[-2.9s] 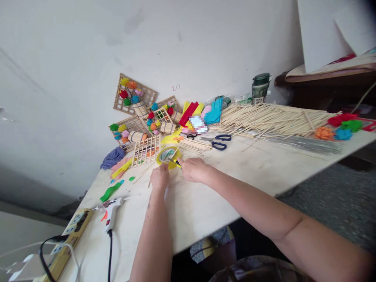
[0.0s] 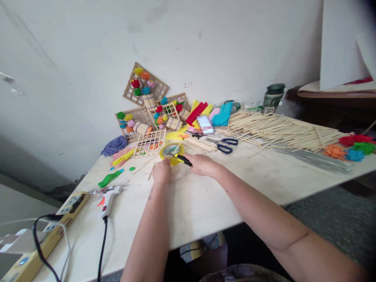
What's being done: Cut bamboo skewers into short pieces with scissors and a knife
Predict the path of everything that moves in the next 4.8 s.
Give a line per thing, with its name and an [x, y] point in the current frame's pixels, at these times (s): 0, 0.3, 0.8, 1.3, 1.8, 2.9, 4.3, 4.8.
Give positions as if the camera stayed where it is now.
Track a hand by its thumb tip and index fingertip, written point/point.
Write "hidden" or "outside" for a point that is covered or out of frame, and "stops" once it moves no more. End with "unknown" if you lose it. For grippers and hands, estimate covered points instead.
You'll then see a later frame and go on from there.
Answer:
right hand: [192, 168]/[182, 157] [190, 168]/[184, 155] [185, 159]/[184, 157] [181, 159]/[181, 158] [185, 162]/[185, 159] stops

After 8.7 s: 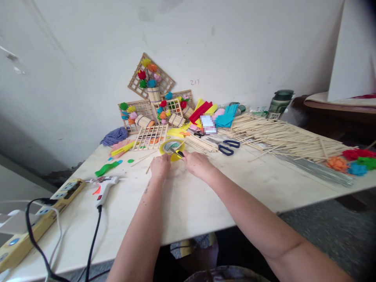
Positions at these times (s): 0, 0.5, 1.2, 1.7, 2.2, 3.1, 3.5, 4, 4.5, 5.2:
yellow and black utility knife: [181, 154] [180, 154] [188, 149] [171, 168] [178, 168] [178, 168] [178, 168] [174, 168] [182, 158] [184, 150]
bamboo skewer: [177, 150] [177, 149] [161, 144] [166, 139] [180, 150] [178, 161] [177, 160] [166, 143] [158, 142] [169, 143]
left hand: [170, 156]/[168, 160] [170, 156]/[168, 159] [159, 151]/[162, 156] [162, 149]/[163, 149] [175, 156]/[174, 156] [174, 156]/[168, 166] [173, 156]/[168, 166] [159, 150]/[161, 157] [155, 150]/[157, 154] [164, 152]/[164, 157]
right hand: [184, 159]/[185, 156] [184, 158]/[185, 157] [190, 150]/[193, 152] [181, 170]/[174, 165] [184, 156]/[181, 149] [182, 163]/[183, 167] [180, 164]/[181, 168] [175, 170]/[179, 163] [188, 160]/[189, 163] [186, 155]/[186, 153]

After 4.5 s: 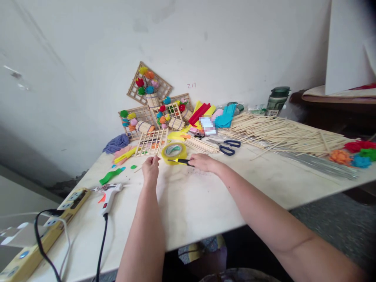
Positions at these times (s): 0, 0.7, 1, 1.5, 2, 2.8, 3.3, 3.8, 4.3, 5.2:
yellow and black utility knife: [184, 161] [185, 154] [185, 155] [184, 156] [183, 156] [183, 160] stops
bamboo skewer: [159, 147] [170, 147] [172, 147] [171, 148] [171, 148] [173, 159] [177, 154] stops
left hand: [156, 155]/[159, 159] [166, 156]/[166, 161] [167, 157]/[168, 160] stops
right hand: [189, 163]/[191, 166] [187, 158]/[187, 156] [187, 158]/[186, 154] [187, 161]/[185, 155] [188, 161]/[186, 155] [187, 166]/[187, 162] [189, 170]/[186, 165] [187, 172]/[185, 160] [188, 172]/[180, 156] [187, 170]/[185, 161]

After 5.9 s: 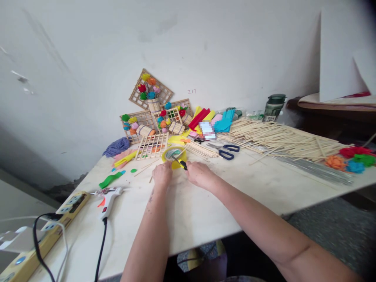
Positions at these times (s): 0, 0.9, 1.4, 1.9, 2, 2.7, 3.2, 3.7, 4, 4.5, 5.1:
yellow and black utility knife: [183, 164] [185, 165] [187, 164] [185, 163] [185, 163] [184, 163] [183, 162] [183, 162] [183, 161] [186, 162] [191, 165]
right hand: [187, 172]/[188, 169] [192, 175]/[189, 166] [195, 174]/[191, 166] unknown

